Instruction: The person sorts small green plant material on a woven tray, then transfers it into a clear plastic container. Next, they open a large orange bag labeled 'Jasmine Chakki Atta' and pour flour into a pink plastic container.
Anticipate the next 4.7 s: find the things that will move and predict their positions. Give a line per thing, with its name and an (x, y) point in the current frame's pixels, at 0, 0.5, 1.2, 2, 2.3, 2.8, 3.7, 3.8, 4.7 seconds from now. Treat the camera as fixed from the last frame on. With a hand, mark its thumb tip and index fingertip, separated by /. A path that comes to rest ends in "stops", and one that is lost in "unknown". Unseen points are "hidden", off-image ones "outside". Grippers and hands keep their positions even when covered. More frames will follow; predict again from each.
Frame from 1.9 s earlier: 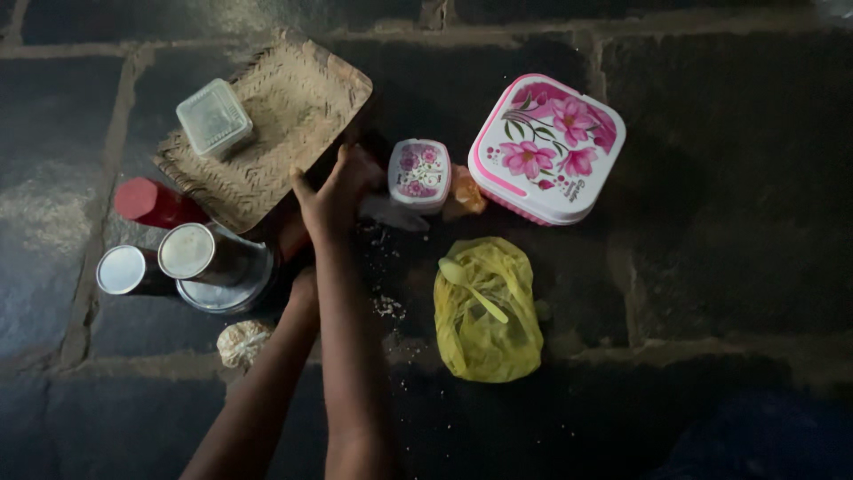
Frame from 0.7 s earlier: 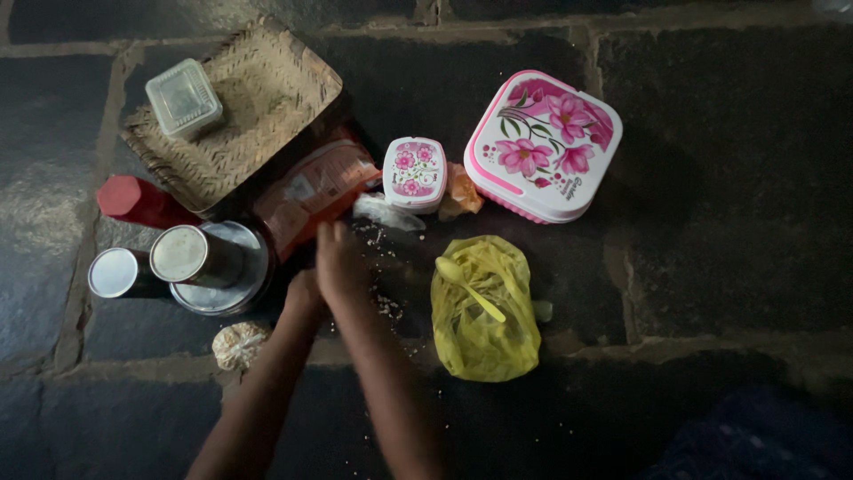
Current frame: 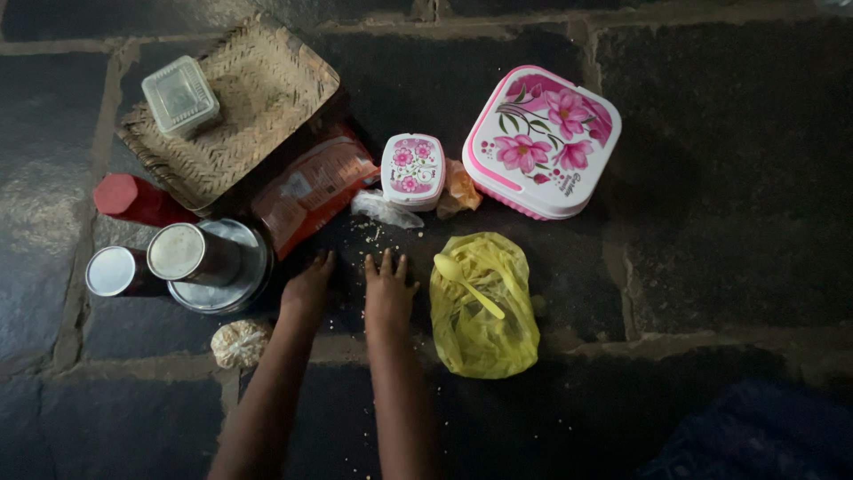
small clear plastic bag: (385, 209) (385, 209) (385, 209) (385, 209) (385, 209) (385, 209) (379, 212) (380, 213) (435, 230)
left hand: (338, 296)/(330, 250) (335, 298)/(328, 253) (328, 291)/(335, 251) (357, 287)/(350, 250) (371, 289)/(353, 252) (363, 283)/(352, 252) stops
right hand: (376, 287)/(369, 255) (380, 293)/(369, 255) (377, 286)/(371, 255) (385, 294)/(375, 249) (386, 284)/(374, 250) (384, 268)/(386, 256) (368, 236)/(367, 223) (373, 237)/(372, 221) (407, 242)/(410, 240)

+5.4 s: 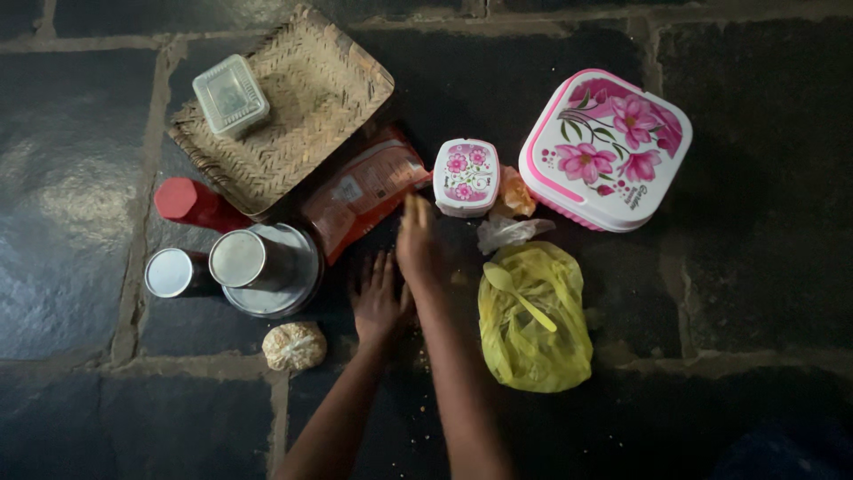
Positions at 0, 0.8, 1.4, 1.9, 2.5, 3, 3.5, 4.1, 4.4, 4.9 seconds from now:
orange flour bag: (363, 191) (364, 209) (392, 247) stops
yellow plastic bag with spoon: (534, 317) (534, 317) (534, 317) (539, 316) (540, 284) (521, 256) (528, 255) (508, 223) (500, 215) (495, 214)
small pink floral container: (467, 175) (467, 175) (467, 175) (467, 175) (467, 175) (468, 162) (468, 157) (469, 157) (465, 144) (462, 140)
left hand: (407, 282)/(386, 251) (401, 284)/(373, 255) (410, 295)/(388, 268) (412, 290)/(403, 265) stops
right hand: (404, 217)/(415, 191) (413, 228)/(415, 212) (453, 272)/(448, 257) (494, 287)/(523, 254) (490, 267)/(525, 234) (482, 246)/(474, 226) (487, 254)/(483, 235) (486, 234)/(491, 217) (482, 220)/(480, 207) (479, 220)/(480, 214)

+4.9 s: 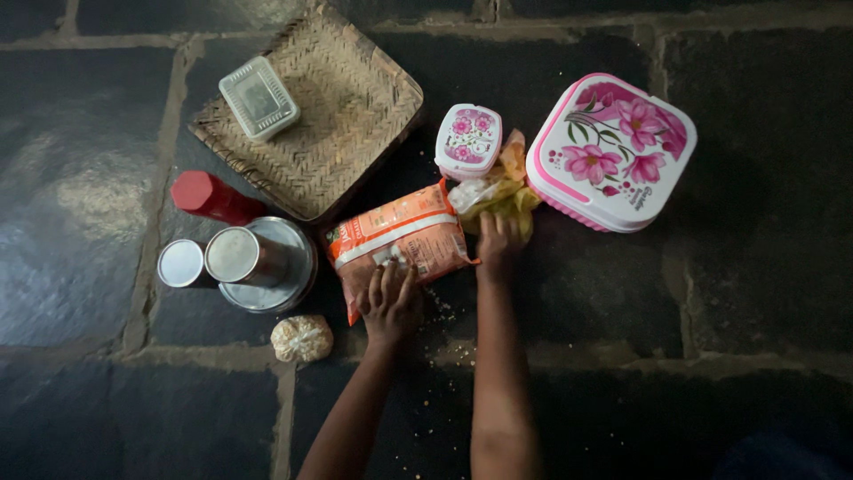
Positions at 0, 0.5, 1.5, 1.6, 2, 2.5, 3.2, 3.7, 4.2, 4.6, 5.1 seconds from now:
yellow plastic bag with spoon: (503, 213) (502, 218) (524, 182) stops
large pink floral container: (612, 151) (612, 151) (635, 220) (631, 217) (629, 217) (644, 229) (563, 315) (547, 285) (546, 268) (547, 262) (556, 265)
right hand: (485, 218)/(486, 213) (508, 220)/(517, 211) (595, 259)/(595, 231) (588, 260)/(589, 231) (580, 257)/(588, 229) (606, 287)/(609, 254) (490, 323)/(507, 302) (478, 282)/(497, 259) (473, 260)/(501, 237) (467, 249)/(503, 226) (453, 310)/(452, 272)

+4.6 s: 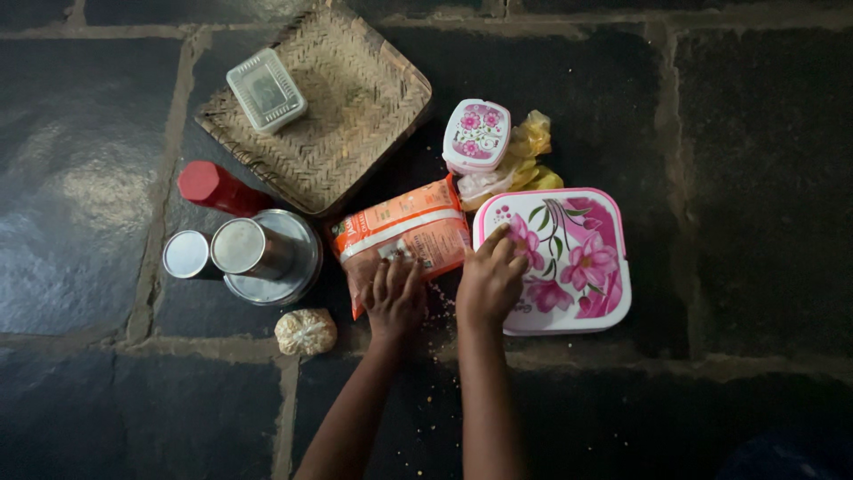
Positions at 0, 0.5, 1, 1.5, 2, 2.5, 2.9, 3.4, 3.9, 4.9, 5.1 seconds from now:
large pink floral container: (552, 261) (569, 265) stops
left hand: (420, 284)/(415, 261) (421, 285)/(416, 262) (422, 289)/(413, 262) (387, 304)/(396, 269) (373, 304)/(386, 269) (357, 303)/(363, 288) (366, 307)/(368, 291) (414, 259)/(411, 229) (395, 238)/(405, 232) (427, 245)/(432, 234) (425, 243)/(433, 237)
right hand: (471, 247)/(507, 224) (456, 308)/(455, 270) (442, 287)/(438, 244) (445, 285)/(440, 242) (442, 283)/(439, 240) (443, 280)/(438, 236) (383, 304)/(408, 241) (422, 250)/(423, 242) (451, 249)/(455, 235) (445, 247)/(449, 235) (441, 245)/(447, 238)

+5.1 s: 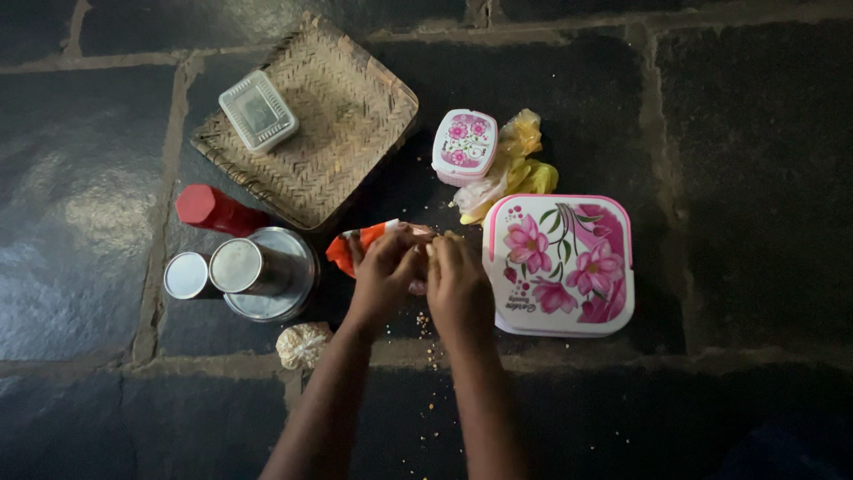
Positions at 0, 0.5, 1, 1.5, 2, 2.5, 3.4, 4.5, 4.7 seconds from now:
left hand: (417, 250)/(425, 244) (417, 249)/(423, 243) (411, 249)/(417, 245) (402, 248)/(412, 242) (399, 247)/(410, 241) (417, 268)/(412, 235) (427, 264)/(420, 232) (427, 260)/(427, 251) (421, 265)/(425, 248)
right hand: (432, 251)/(438, 244) (436, 251)/(438, 243) (423, 244)/(420, 248) (417, 253)/(418, 258) (418, 251)/(421, 242) (427, 247)/(424, 238) (432, 260)/(431, 245) (445, 265)/(439, 251) (435, 270)/(436, 269)

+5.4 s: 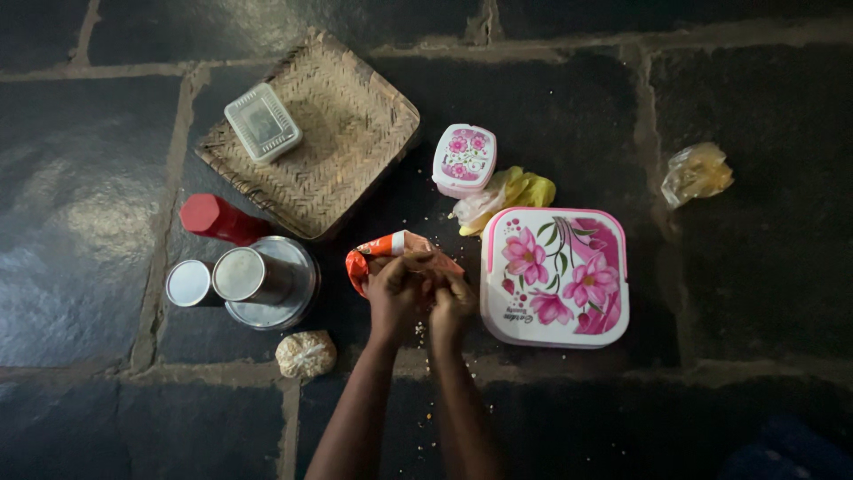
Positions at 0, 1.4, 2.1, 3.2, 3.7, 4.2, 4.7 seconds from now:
left hand: (420, 276)/(426, 257) (433, 287)/(435, 264) (428, 271)/(428, 261) (421, 266)/(422, 254) (483, 315)/(488, 289) (511, 345)/(515, 292) (515, 319)/(528, 289)
right hand: (438, 278)/(433, 267) (444, 277)/(449, 282) (441, 306)/(439, 289) (492, 302)/(497, 281) (570, 316)/(617, 301) (548, 320)/(616, 311) (523, 334)/(605, 329)

